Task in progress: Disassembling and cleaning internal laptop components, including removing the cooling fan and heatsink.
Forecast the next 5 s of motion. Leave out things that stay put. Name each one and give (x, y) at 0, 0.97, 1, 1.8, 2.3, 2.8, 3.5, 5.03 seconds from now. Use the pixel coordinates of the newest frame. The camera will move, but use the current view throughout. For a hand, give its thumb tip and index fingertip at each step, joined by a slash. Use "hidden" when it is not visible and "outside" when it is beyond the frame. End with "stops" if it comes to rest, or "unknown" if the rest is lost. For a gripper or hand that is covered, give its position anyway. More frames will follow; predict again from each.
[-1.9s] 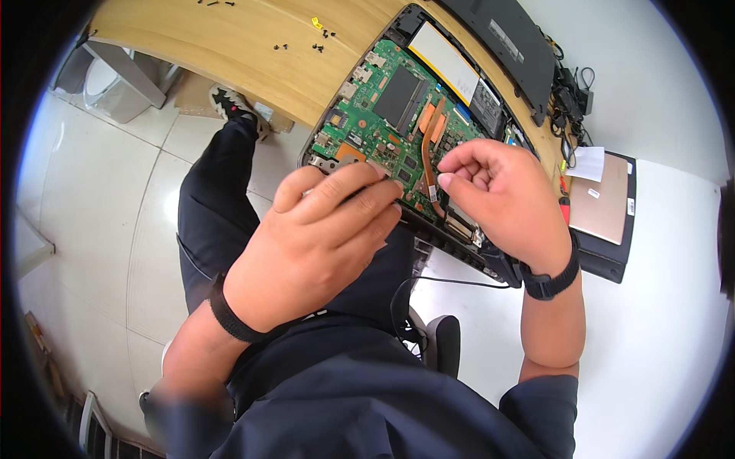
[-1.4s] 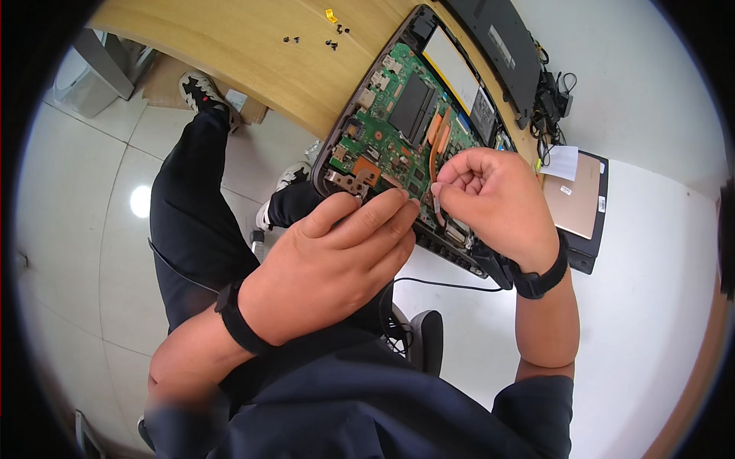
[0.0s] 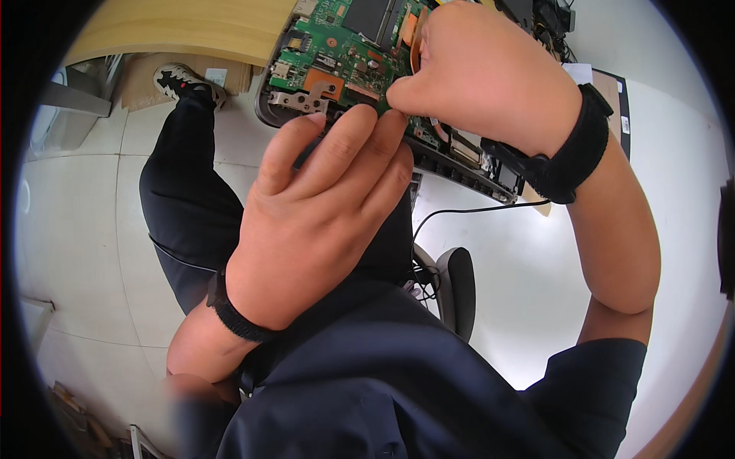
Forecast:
cooling fan with copper heatsink: (450, 140) (450, 140) (450, 140) (450, 140) (450, 140) (450, 140) (450, 140) (448, 110)
left hand: (365, 189)/(390, 155) (373, 191)/(385, 174) (373, 192)/(385, 174) (373, 188)/(387, 167) (378, 185)/(391, 166) (368, 195)/(384, 173) (389, 158)/(413, 107) (391, 70)/(431, 67)
right hand: (410, 87)/(446, 83) (453, 88)/(439, 84) (453, 89)/(439, 86) (457, 88)/(432, 89) (457, 91)/(436, 90) (489, 114)/(492, 95) (476, 182)/(489, 157) (478, 180)/(488, 162)

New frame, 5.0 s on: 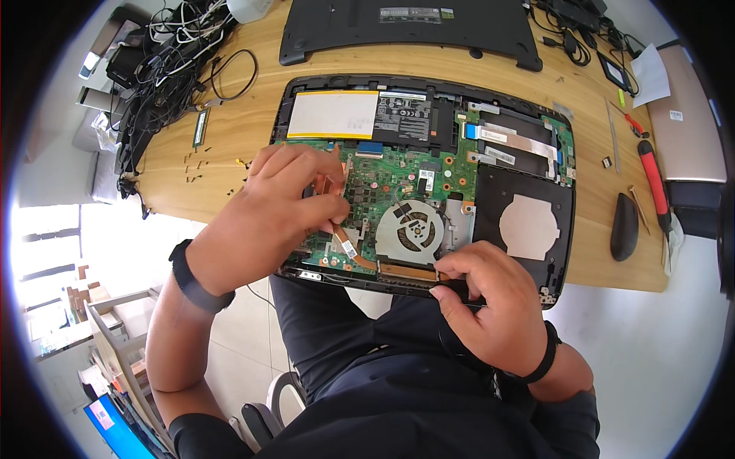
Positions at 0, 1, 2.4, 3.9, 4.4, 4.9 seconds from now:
left hand: (319, 225)/(334, 216) (312, 225)/(328, 212) (306, 216)/(328, 204) (367, 278)/(367, 215) (369, 286)/(365, 227) (368, 287)/(364, 233)
right hand: (447, 291)/(449, 274) (443, 293)/(448, 270) (437, 293)/(441, 269) (432, 296)/(435, 271) (441, 296)/(444, 269) (442, 299)/(443, 271)

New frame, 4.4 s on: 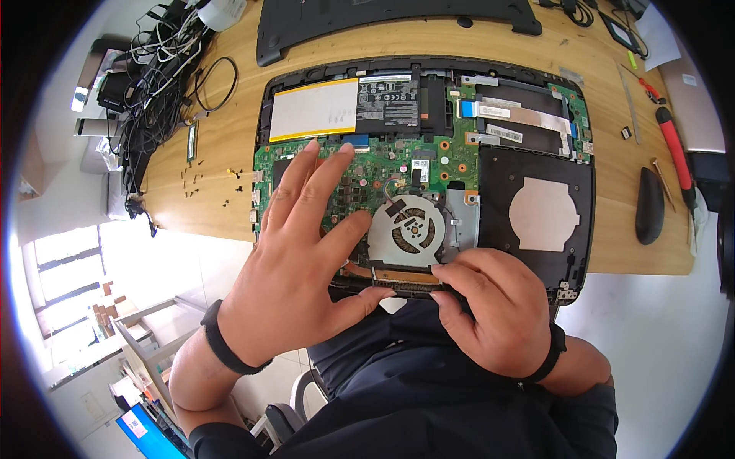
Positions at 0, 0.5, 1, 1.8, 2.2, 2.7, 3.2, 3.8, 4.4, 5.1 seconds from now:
cooling fan with copper heatsink: (386, 234) (387, 234) (382, 231) (387, 231) (386, 233) (394, 234) (389, 240) (382, 241) (445, 258) (453, 281)
left hand: (370, 289)/(357, 229) (369, 291)/(358, 234) (361, 284)/(355, 226) (359, 278)/(357, 223) (361, 277)/(359, 219) (366, 279)/(364, 219) (361, 287)/(359, 226) (354, 290)/(350, 224) (364, 264)/(317, 219) (226, 232)/(386, 274)
right hand: (448, 296)/(447, 269) (450, 300)/(446, 271) (440, 298)/(441, 264) (470, 186)/(473, 187) (465, 180)/(459, 182) (473, 182)/(466, 180) (477, 194)/(471, 193) (474, 216)/(464, 199) (475, 251)/(442, 214) (584, 285)/(547, 274)

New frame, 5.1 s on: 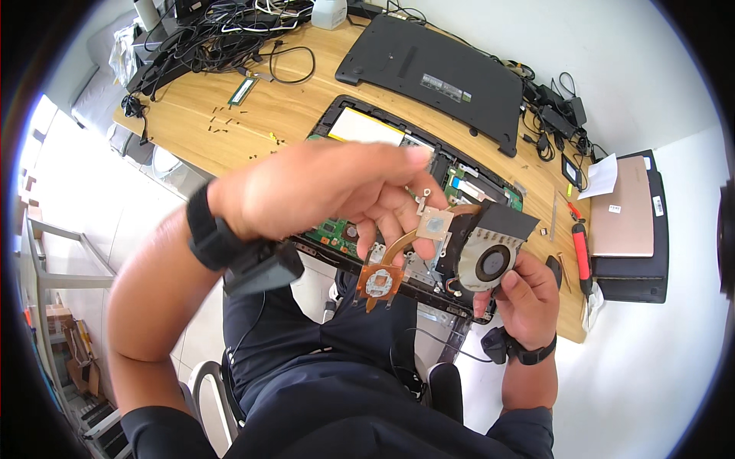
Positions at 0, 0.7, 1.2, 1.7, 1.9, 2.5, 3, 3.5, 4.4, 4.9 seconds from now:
cooling fan with copper heatsink: (457, 243) (427, 287) (423, 289) (429, 288) (441, 301) (481, 300) (500, 299) (497, 301) stops
left hand: (427, 160)/(430, 228) (342, 275)/(391, 265) (336, 285)/(380, 274) (347, 275)/(390, 268) (368, 294)/(409, 283) (407, 313)/(432, 316) (376, 260)/(385, 249) (369, 239)/(370, 235) (376, 242)/(381, 235) (378, 241)/(383, 236)
right hand: (511, 272)/(488, 271) (469, 324)/(453, 321) (461, 329)/(449, 313) (466, 322)/(456, 304) (475, 326)/(464, 312) (512, 327)/(500, 317) (525, 323)/(512, 314) stops

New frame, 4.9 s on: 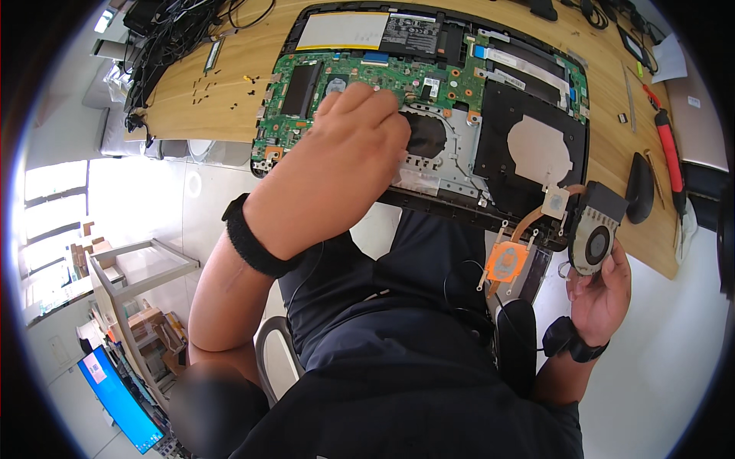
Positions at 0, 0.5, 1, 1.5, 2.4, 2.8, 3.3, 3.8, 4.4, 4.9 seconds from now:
cooling fan with copper heatsink: (578, 223) (575, 223) (577, 232) (600, 230) (654, 228) (650, 223) stops
white cleaning cloth: (686, 227) (686, 227) (686, 227) (686, 227) (686, 227) (686, 227) (685, 226) (696, 296) (325, 241) (272, 240)
left hand: (388, 149)/(392, 140) (333, 234)/(331, 230) (370, 182)/(371, 167) (350, 200)/(352, 185) (355, 203)/(351, 190) (356, 196)/(349, 185) (362, 195)/(355, 182) (380, 239)/(381, 221) (314, 225)/(326, 213) (256, 228)/(260, 211)
right hand: (616, 256)/(594, 234) (602, 258)/(587, 240) (606, 267)/(593, 248) (606, 261)/(594, 244) (655, 252)/(646, 248) (682, 247)/(683, 243) (696, 232)/(694, 232) (694, 301)/(686, 275) (371, 221)/(353, 218) (286, 226)/(286, 205)

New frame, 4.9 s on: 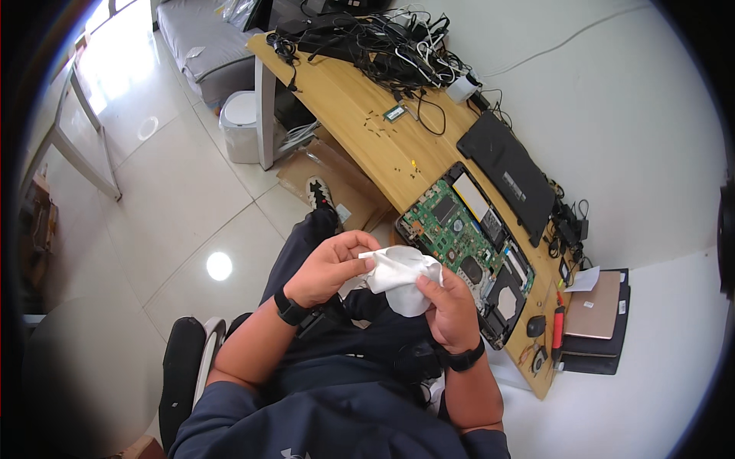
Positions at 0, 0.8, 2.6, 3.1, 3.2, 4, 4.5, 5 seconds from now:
white cleaning cloth: (403, 277) (381, 195) (598, 89) (504, 88) (493, 90) (492, 86) (499, 85) (656, 165)
left hand: (373, 258)/(378, 250) (340, 204)/(348, 181) (394, 298)/(377, 302) (378, 268)/(372, 281) (374, 264)/(368, 278) (370, 262)/(367, 277) stops
right hand: (422, 276)/(407, 261) (425, 205)/(413, 197) (598, 64)/(591, 69) (504, 80)/(508, 80) (497, 87)/(498, 86) (492, 86)/(490, 86) (499, 77)/(503, 73) (660, 137)/(652, 130)

